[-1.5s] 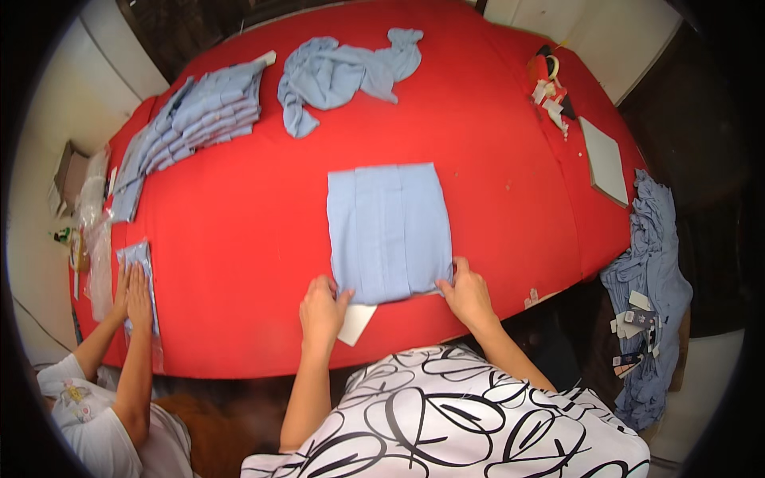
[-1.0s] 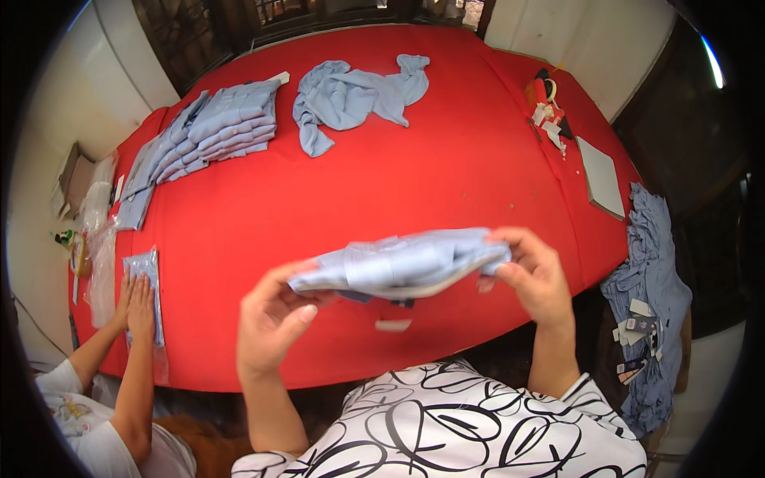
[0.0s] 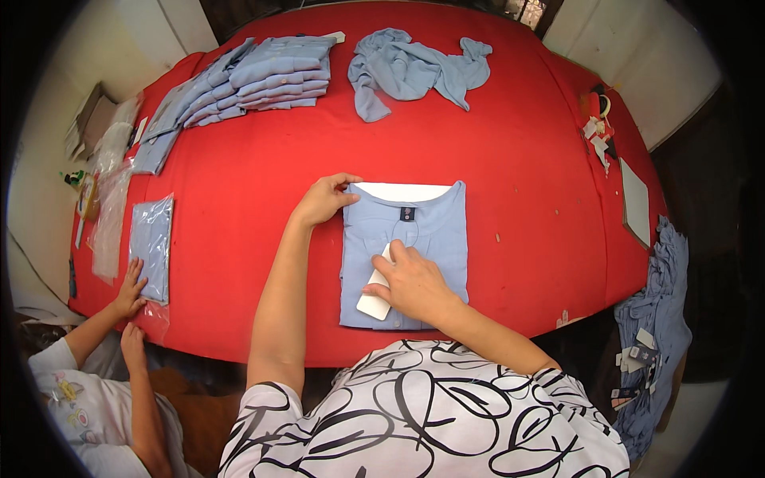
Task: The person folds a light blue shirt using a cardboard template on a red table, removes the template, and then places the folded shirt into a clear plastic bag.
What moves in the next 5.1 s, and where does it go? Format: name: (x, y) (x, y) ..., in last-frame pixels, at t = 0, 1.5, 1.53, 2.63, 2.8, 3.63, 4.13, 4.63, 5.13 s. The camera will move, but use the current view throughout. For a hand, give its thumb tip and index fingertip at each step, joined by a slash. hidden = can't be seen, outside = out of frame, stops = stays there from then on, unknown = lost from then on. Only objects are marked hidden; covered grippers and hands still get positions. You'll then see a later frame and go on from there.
light blue shirt: (404, 251) (224, 195) (227, 189) (220, 182) stops
light blue shirt: (412, 68) (412, 68) (413, 71) (487, 242) (485, 252) (517, 69) (477, 213) (474, 232) (477, 231)
left hand: (356, 197)/(358, 180) (195, 140)/(193, 135) (200, 133)/(197, 128) (342, 358)/(338, 346) (379, 368)/(369, 358) unknown
right hand: (370, 288)/(383, 266) (344, 99)/(343, 90) (363, 100)/(362, 91) (591, 239)/(596, 241) (578, 246)/(577, 242) (680, 35)/(682, 35) (615, 241)/(614, 229) (588, 249)/(592, 247) (541, 165)/(543, 147)

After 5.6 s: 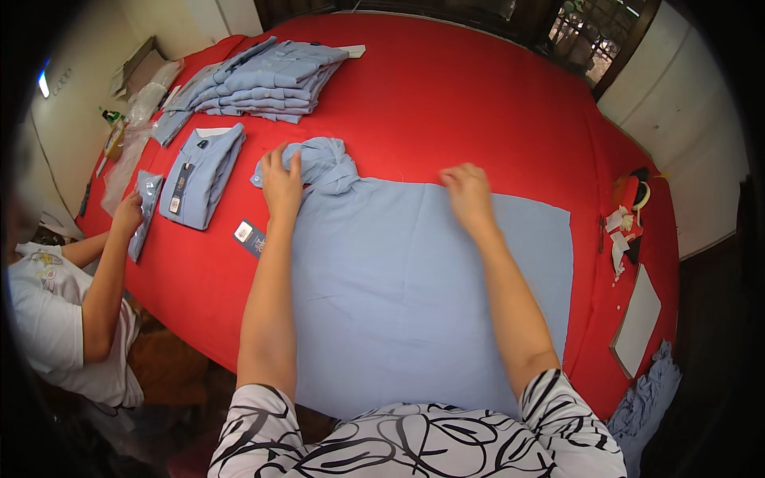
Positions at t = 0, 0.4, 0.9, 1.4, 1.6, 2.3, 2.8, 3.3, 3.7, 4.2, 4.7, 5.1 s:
light blue shirt: (412, 287) (403, 291) (409, 285) (410, 287) (410, 287) (410, 287) (410, 287) (410, 287) (410, 287) (410, 287) (341, 231) (393, 280)
cardboard template sheet: (637, 319) (637, 319) (637, 319) (637, 319) (637, 319) (637, 319) (637, 319) (638, 319) (643, 317) (384, 292) (391, 306) (389, 303)
left hand: (301, 153)/(290, 145) (297, 121)/(293, 117) (345, 142)/(334, 132) (336, 184)/(332, 166) (338, 183)/(335, 161) (339, 182)/(334, 159) (325, 179)/(324, 158) (280, 246)/(277, 227) (258, 304)/(247, 287) (254, 293)/(247, 279) (295, 240)/(292, 236) (200, 243)/(206, 260)
right hand: (450, 179)/(452, 173) (400, 173)/(407, 173) (431, 159)/(435, 165) (411, 173)/(413, 170) (415, 167)/(419, 170) (419, 164)/(419, 166) (572, 264)/(572, 263) (622, 317)/(638, 317) (639, 321)/(640, 318) (475, 272)/(463, 254) (443, 270)/(437, 262) (432, 272)/(434, 261)

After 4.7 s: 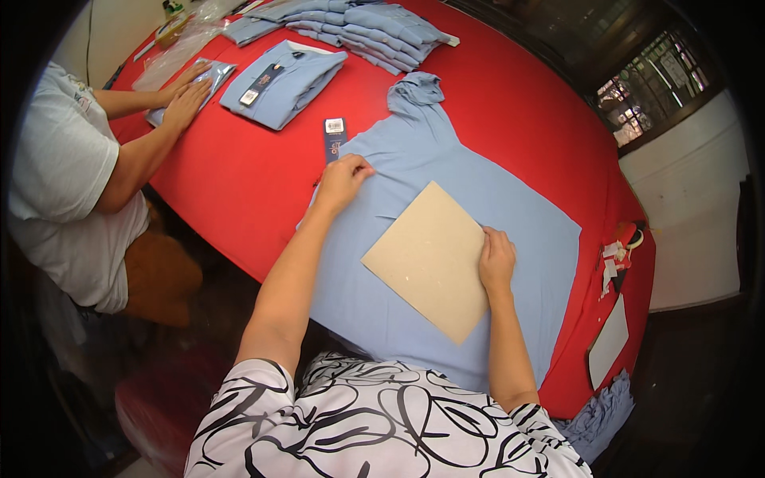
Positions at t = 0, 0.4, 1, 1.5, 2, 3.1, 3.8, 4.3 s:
light blue shirt: (412, 179) (484, 222) (484, 222) (484, 222) (484, 222) (450, 233) (450, 280) (441, 288)
cardboard template sheet: (430, 261) (431, 257) (379, 218) (378, 221) (374, 223) (391, 264) stops
left hand: (372, 172)/(368, 168) (280, 139)/(274, 160) (328, 226)/(327, 207) (366, 223)/(361, 198) (191, 238)/(190, 243) (370, 236)/(359, 200) (362, 224)/(368, 213) (363, 239)/(369, 211)
right hand: (490, 238)/(487, 231) (483, 236)/(485, 228) (409, 185)/(417, 175) (410, 187)/(415, 176) (411, 188)/(416, 177) (412, 151)/(407, 144) (563, 260)/(565, 249) (552, 301)/(567, 289)

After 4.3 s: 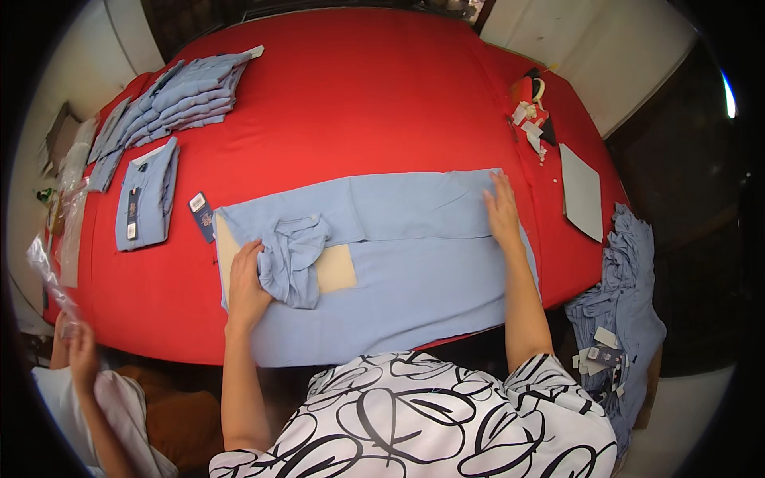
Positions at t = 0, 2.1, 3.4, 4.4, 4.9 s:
light blue shirt: (388, 261) (392, 251) (399, 228) (414, 230) (400, 239)
left hand: (277, 277)/(262, 253) (250, 245)/(239, 232) (226, 247)/(221, 240) stops
right hand: (491, 200)/(496, 180) (292, 226)/(249, 240) (520, 193)/(518, 195) (510, 229)/(511, 231) (550, 265)/(558, 261)

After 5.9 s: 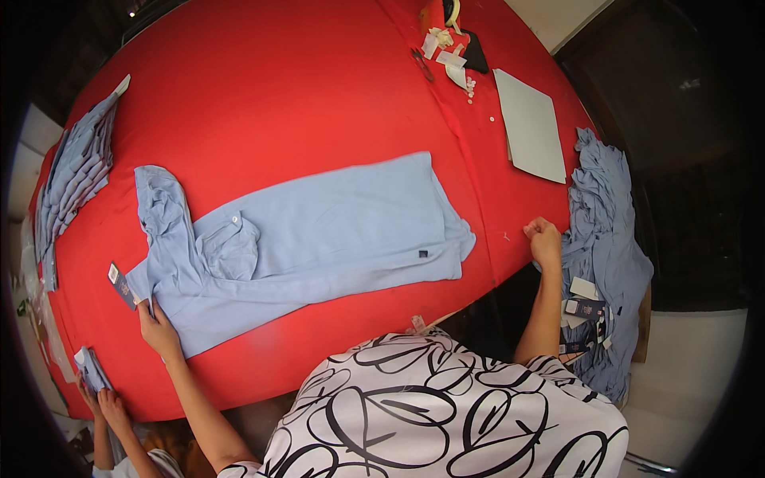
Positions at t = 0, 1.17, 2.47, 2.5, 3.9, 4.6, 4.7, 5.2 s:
light blue shirt: (305, 245) (306, 249) (294, 243) (292, 241) (287, 248) (287, 248) (287, 248) (280, 234)
left hand: (152, 301)/(149, 302) (244, 235)/(228, 215) (342, 298)/(338, 281) (321, 298)/(316, 280) (173, 288)/(158, 281) (176, 288)/(161, 281) (174, 292)/(161, 282) (178, 292)/(150, 269)
right hand: (526, 227)/(530, 233) (446, 259)/(457, 258) (442, 285)/(446, 274) (444, 284)/(448, 274) (472, 64)/(470, 58) (311, 152)/(305, 150) (266, 177)/(263, 176) (155, 150)/(161, 137)

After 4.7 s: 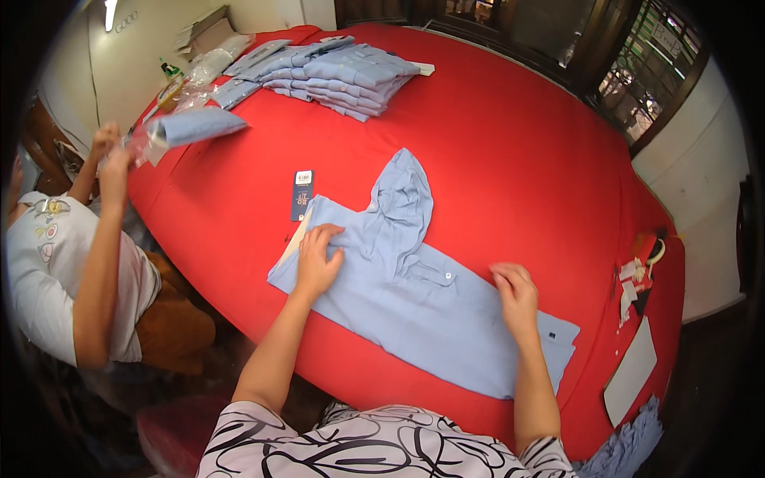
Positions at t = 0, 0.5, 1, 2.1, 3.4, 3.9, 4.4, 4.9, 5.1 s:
light blue shirt: (418, 299) (421, 290) (441, 310) (436, 306) (388, 274) (362, 254) (421, 283) (386, 273) (374, 273)
yellow pencil: hidden hidden hidden hidden hidden (245, 163) (328, 239) (356, 200) (460, 226)
left hand: (342, 252)/(340, 234) (345, 255)/(343, 217) (336, 228)/(338, 222) (409, 303)/(419, 270) (437, 292)/(434, 277) (307, 231)/(296, 222) (343, 292)/(339, 274) (335, 290)/(332, 282) (324, 287)/(322, 278)
right hand: (499, 275)/(495, 270) (435, 156)/(445, 152) (430, 329)/(432, 317) (564, 371)/(572, 369) (515, 334)/(531, 303) (378, 286)/(397, 258) (345, 218)/(340, 208) (386, 213)/(383, 208) (469, 219)/(469, 218)

